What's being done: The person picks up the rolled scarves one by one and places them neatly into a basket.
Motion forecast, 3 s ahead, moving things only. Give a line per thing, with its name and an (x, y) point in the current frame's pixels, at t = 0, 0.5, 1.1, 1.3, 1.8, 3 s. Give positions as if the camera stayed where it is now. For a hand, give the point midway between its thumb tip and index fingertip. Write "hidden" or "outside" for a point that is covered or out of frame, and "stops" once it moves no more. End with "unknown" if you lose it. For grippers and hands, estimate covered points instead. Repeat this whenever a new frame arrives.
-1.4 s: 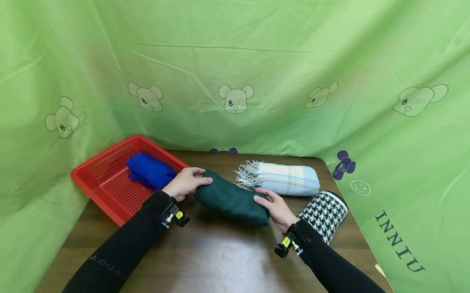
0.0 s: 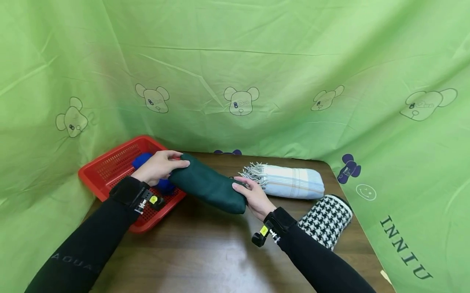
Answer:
dark green rolled scarf: (209, 185) (199, 183) (189, 181) (184, 180) (172, 178) (143, 180)
left hand: (188, 157) (179, 155) (170, 152) (165, 151) (153, 151) (123, 153)
right hand: (238, 182) (230, 180) (221, 179) (216, 178) (205, 177) (176, 179)

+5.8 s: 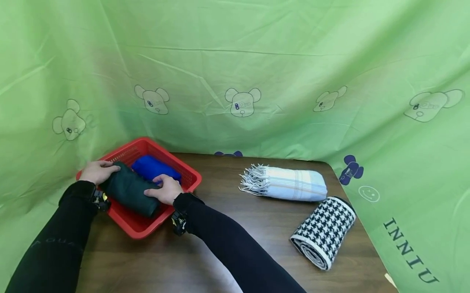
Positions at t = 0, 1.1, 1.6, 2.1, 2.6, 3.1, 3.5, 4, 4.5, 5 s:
dark green rolled scarf: (132, 190) (138, 192) (140, 195) stops
right hand: (152, 188) (151, 192) (152, 193) (151, 192) (154, 187) (155, 189) (158, 186) (174, 173) (194, 167) (215, 168)

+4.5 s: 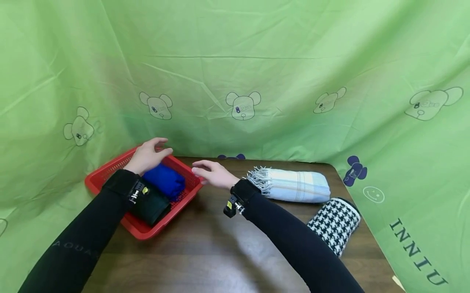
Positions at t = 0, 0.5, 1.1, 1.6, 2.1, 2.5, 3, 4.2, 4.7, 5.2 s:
left hand: (172, 144) (191, 147) (203, 150) (216, 151) (230, 155) (236, 158) (247, 162) (260, 172) (261, 175) (261, 177)
right hand: (196, 169) (217, 169) (237, 166) (252, 161) (267, 157) (283, 157) (295, 158) (314, 162) (318, 164) (323, 165)

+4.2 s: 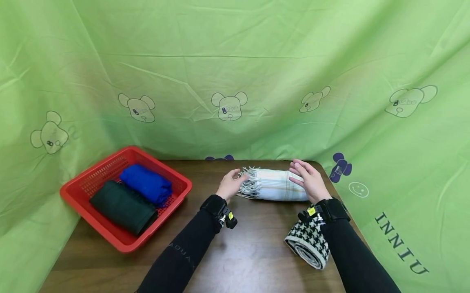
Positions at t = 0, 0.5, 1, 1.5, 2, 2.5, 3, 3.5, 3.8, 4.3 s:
left hand: (249, 173) (250, 176) (250, 178) (251, 178) (252, 179) (253, 180) stops
right hand: (302, 162) (306, 163) (311, 164) (322, 164) (324, 168) (324, 171) (318, 174) (316, 177) stops

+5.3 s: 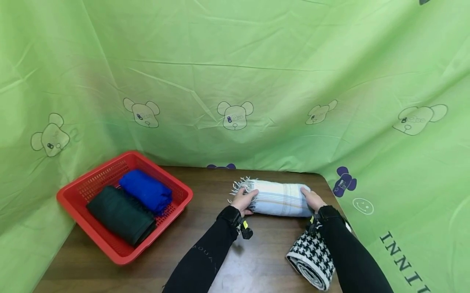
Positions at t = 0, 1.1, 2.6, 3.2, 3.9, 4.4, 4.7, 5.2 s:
light blue plaid fringed scarf: (277, 199) (270, 197) (266, 192) (265, 189) (266, 190) (266, 189) (266, 188) (264, 185)
left hand: (256, 190) (247, 188) (243, 178) (242, 176) (243, 176) (242, 175) (243, 174) (240, 171)
right hand: (313, 191) (303, 193) (303, 187) (301, 185) stops

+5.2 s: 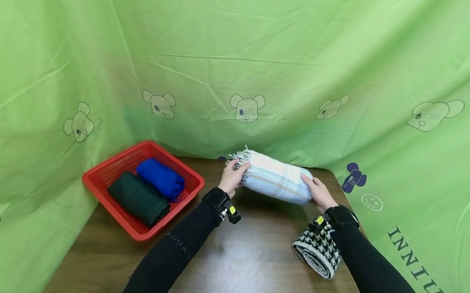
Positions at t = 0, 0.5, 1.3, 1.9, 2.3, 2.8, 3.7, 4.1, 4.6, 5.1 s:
light blue plaid fringed scarf: (273, 177) (269, 174) (256, 169) (241, 167) (232, 165) (221, 163) (200, 162) (188, 165) (179, 166) (172, 165)
left hand: (251, 162) (245, 158) (232, 154) (214, 151) (205, 149) (193, 146) (169, 143) (161, 147) (154, 146) (148, 144)
right hand: (310, 176) (305, 173) (292, 169) (279, 168) (271, 167) (261, 165) (238, 166) (227, 170) (216, 171) (207, 171)

